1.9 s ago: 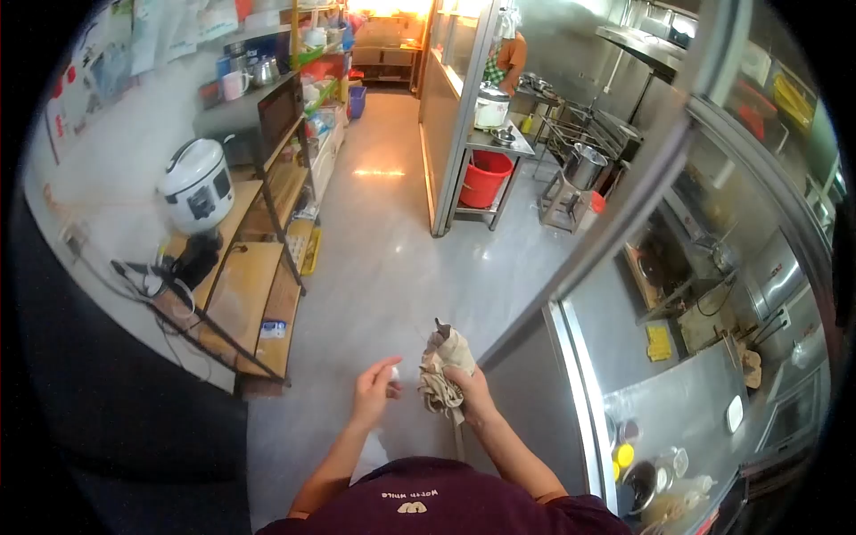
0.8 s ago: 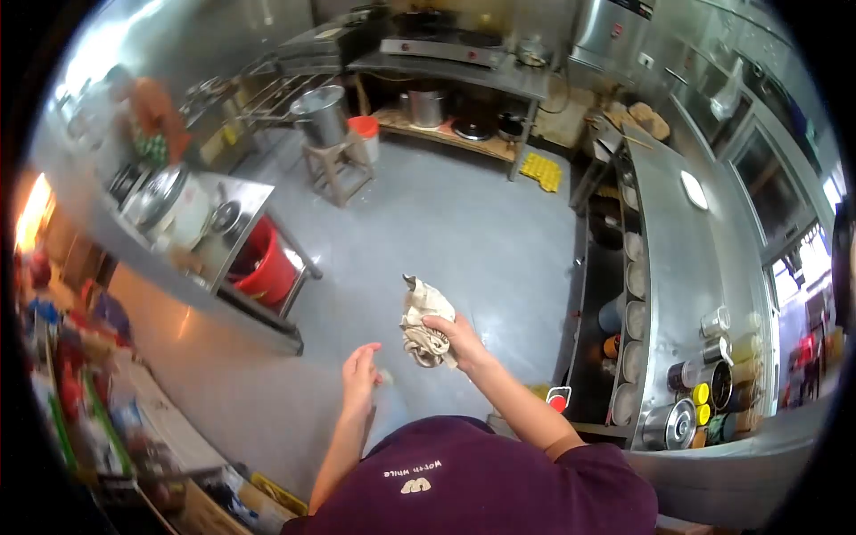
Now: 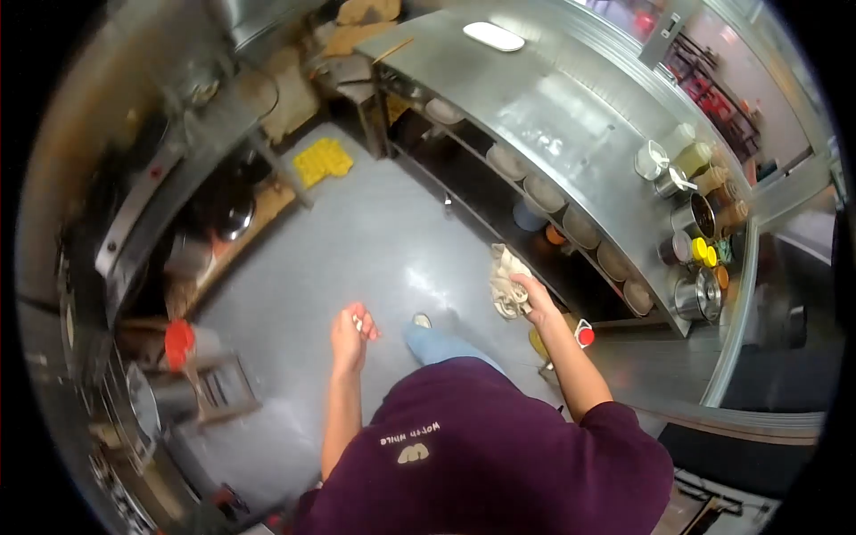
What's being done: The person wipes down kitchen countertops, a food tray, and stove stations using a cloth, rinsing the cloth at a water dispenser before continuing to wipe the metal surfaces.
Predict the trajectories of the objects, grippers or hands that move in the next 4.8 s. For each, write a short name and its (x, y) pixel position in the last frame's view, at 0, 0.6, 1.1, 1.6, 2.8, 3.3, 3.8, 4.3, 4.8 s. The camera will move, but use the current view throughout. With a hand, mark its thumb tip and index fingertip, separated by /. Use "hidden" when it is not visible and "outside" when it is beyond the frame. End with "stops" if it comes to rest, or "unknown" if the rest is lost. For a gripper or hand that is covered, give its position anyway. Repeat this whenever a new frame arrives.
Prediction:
beige wiping cloth: (508, 282) (603, 204) (515, 102) (482, 68) (510, 76) (508, 82) (508, 82) (508, 82) hidden
white rectangular trays: (494, 36) (494, 36) (494, 36) (494, 36) (485, 28) (470, 19) outside (287, 30) (251, 69)
small white crumpled tissue: (357, 322) (313, 152) hidden hidden hidden hidden (375, 23) hidden hidden
left hand: (349, 303)/(362, 312) (312, 144)/(325, 145) (354, 82)/(359, 88) (422, 30)/(424, 36) (465, 30)/(463, 35) (442, 18)/(438, 18) (367, 3)/(380, 15) (269, 38)/(274, 51) (214, 143)/(212, 159)
right hand: (512, 273)/(505, 267) (608, 185)/(615, 189) (510, 104)/(525, 93) (482, 65)/(492, 57) (511, 66)/(517, 63) (498, 26)/(494, 36) (435, 1)/outside (324, 21)/(318, 16) (282, 48)/(277, 48)

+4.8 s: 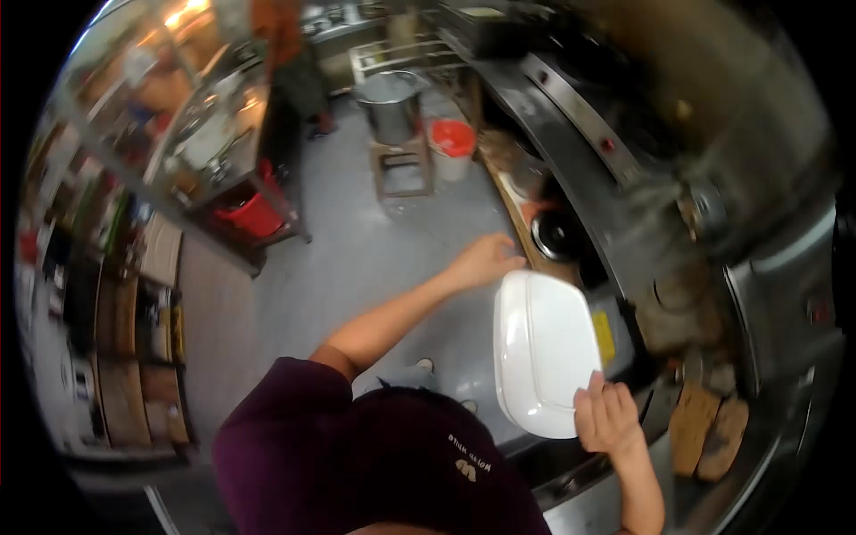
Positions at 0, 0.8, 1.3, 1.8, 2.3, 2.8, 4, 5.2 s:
white rectangular trays: (547, 352) (344, 160) (290, 88) (254, 83) (229, 82) (213, 95) (213, 95) hidden
brownish crumpled rag: hidden (238, 106) (238, 106) (238, 106) (238, 106) (238, 106) (213, 117) hidden
left hand: (520, 258)/(511, 249) (315, 165)/(329, 174) (270, 115)/(279, 117) (234, 110)/(241, 112) (215, 169)/(220, 171) (285, 173)/(290, 177) (259, 152)/(263, 157) (303, 188)/(306, 192)
right hand: (586, 397)/(586, 391) (390, 151)/(389, 159) (314, 95)/(312, 98) (276, 83)/(276, 84) (244, 80)/(245, 81) (221, 94)/(223, 96) (215, 114)/(213, 115) (239, 149)/(235, 154)

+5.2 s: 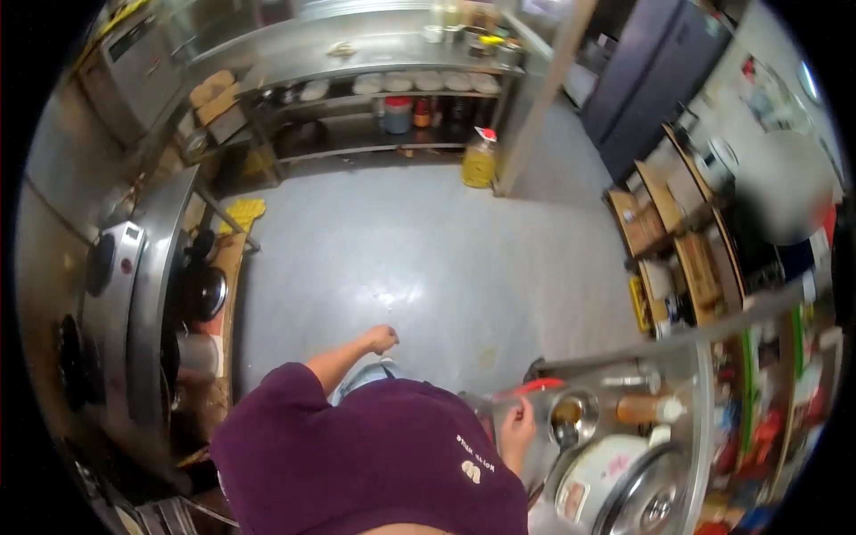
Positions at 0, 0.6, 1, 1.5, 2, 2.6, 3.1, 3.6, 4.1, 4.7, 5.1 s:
beige wiping cloth: (341, 49) (341, 49) (341, 49) (341, 49) (341, 49) (296, 75) (345, 50) (287, 65) (266, 85) (247, 88) (254, 63)
long wooden chopsticks: hidden (262, 82) (262, 82) (262, 82) (262, 82) (262, 82) (262, 82) (254, 84) (232, 91) (234, 109) (239, 121)
left hand: (396, 340)/(396, 341) (343, 259)/(343, 268) (323, 213)/(324, 221) (271, 181)/(276, 189) (291, 76)/(293, 84) (283, 96)/(280, 101) (258, 75)/(253, 77) (257, 79)/(253, 81) (232, 82)/(230, 88) (229, 103)/(230, 107) (233, 115)/(235, 119)
right hand: (512, 409)/(520, 398) (436, 230)/(436, 225) (386, 134)/(385, 132) (349, 83)/(350, 78) (350, 46)/(356, 41) (298, 73)/(295, 68) (336, 44)/(342, 42) (286, 61)/(283, 59) (267, 80)/(259, 81) (245, 85)/(240, 86) (251, 63)/(251, 60)

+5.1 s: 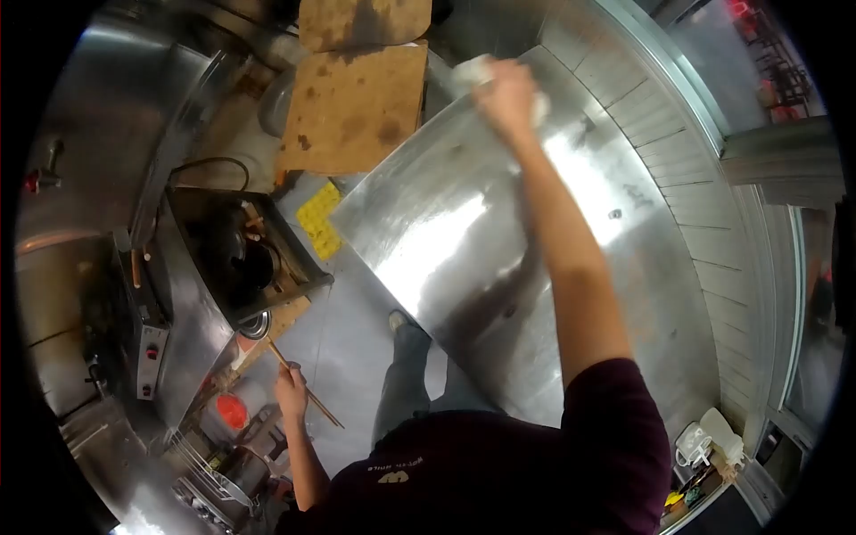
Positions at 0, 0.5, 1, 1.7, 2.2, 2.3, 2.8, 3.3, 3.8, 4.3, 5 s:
beige wiping cloth: (492, 83) (541, 60) (344, 298) (372, 235) (555, 387) (583, 438) (555, 290) (640, 361) (634, 361) (511, 233) (565, 108)
long wooden chopsticks: (304, 384) (296, 397) (278, 388) (265, 384) (280, 360) (283, 347) (300, 362) (355, 341) (334, 324) (332, 300) (273, 304)
left hand: (292, 367)/(296, 369) (283, 382)/(286, 384) (265, 373)/(268, 372) (255, 374)/(261, 373) (277, 354)/(279, 349) (287, 346)/(289, 341) (303, 357)/(303, 352) (377, 350)/(372, 343) (347, 317)/(348, 314) (343, 290)/(343, 288) (273, 287)/(274, 285)
right hand: (477, 87)/(486, 66) (525, 74)/(528, 60) (339, 305)/(344, 278) (350, 272)/(356, 236) (533, 416)/(552, 400) (564, 454)/(587, 444) (538, 313)/(548, 305) (635, 383)/(646, 369) (639, 369)/(653, 356) (504, 255)/(512, 235) (558, 100)/(573, 88)

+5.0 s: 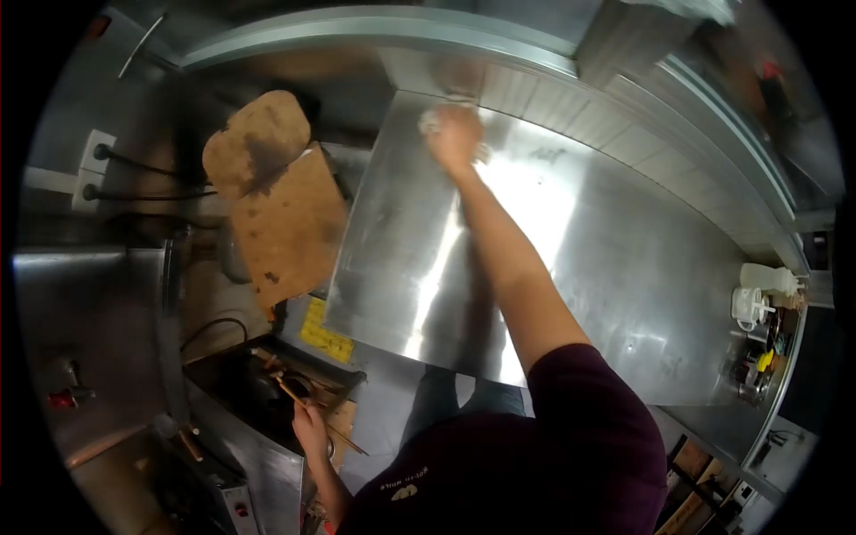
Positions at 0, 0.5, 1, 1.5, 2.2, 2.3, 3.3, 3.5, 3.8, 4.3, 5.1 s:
beige wiping cloth: (444, 128) (313, 291) (572, 317) (721, 395) (564, 382) (542, 387) (375, 452) (377, 440) (352, 407) (329, 372) (303, 414)
long wooden chopsticks: (318, 415) (300, 409) (374, 370) (564, 407) (414, 497) (412, 519) outside (335, 534) (314, 507) (308, 496) outside
left hand: (310, 401)/(310, 399) (290, 397)/(294, 397) (374, 347)/(374, 347) (578, 388)/(568, 386) (409, 490)/(402, 485) (403, 512)/(397, 507) outside (322, 532)/(326, 529) (299, 504)/(303, 501) (292, 490)/(299, 490) outside
right hand: (434, 127)/(439, 109) (323, 315)/(311, 307) (555, 343)/(564, 327) (717, 394)/(728, 390) (551, 396)/(557, 383) (529, 398)/(532, 387) (365, 452)/(358, 443) (363, 438)/(358, 431) (340, 407)/(336, 399) (316, 372)/(312, 365) (291, 416)/(287, 404)

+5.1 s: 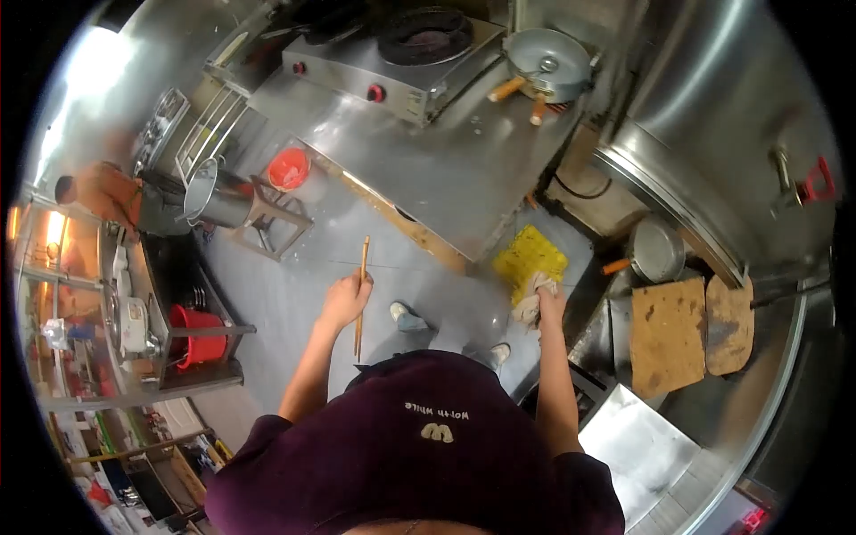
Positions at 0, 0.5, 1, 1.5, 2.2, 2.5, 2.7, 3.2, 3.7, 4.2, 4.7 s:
beige wiping cloth: (534, 298) (454, 197) (487, 99) (468, 100) (487, 171) (486, 159) (525, 121) (436, 184) (553, 134) (487, 125) (487, 125)
long wooden chopsticks: (361, 300) (280, 242) (286, 199) (304, 159) (313, 159) (310, 157) (307, 164) (316, 150) (315, 155) (309, 152) (295, 157)
wooden-handled saucepan with ladle: (548, 64) (548, 64) (548, 64) (548, 64) (548, 64) (548, 64) (548, 64) (548, 64) (548, 64) (548, 64) (532, 35)
left hand: (369, 280)/(366, 280) (282, 226)/(284, 231) (289, 186)/(290, 192) (310, 148)/(310, 155) (321, 149)/(320, 155) (318, 147)/(316, 154) (314, 154)/(312, 161) (325, 139)/(323, 145) (323, 144)/(319, 149) (316, 140)/(316, 148) (300, 141)/(301, 146)
right hand: (539, 287)/(545, 278) (441, 210)/(451, 190) (476, 105)/(482, 91) (459, 111)/(465, 95) (475, 185)/(484, 169) (477, 175)/(482, 158) (511, 127)/(525, 115) (423, 191)/(433, 181) (541, 135)/(556, 128) (505, 110)/(510, 111) (476, 64)/(480, 66)

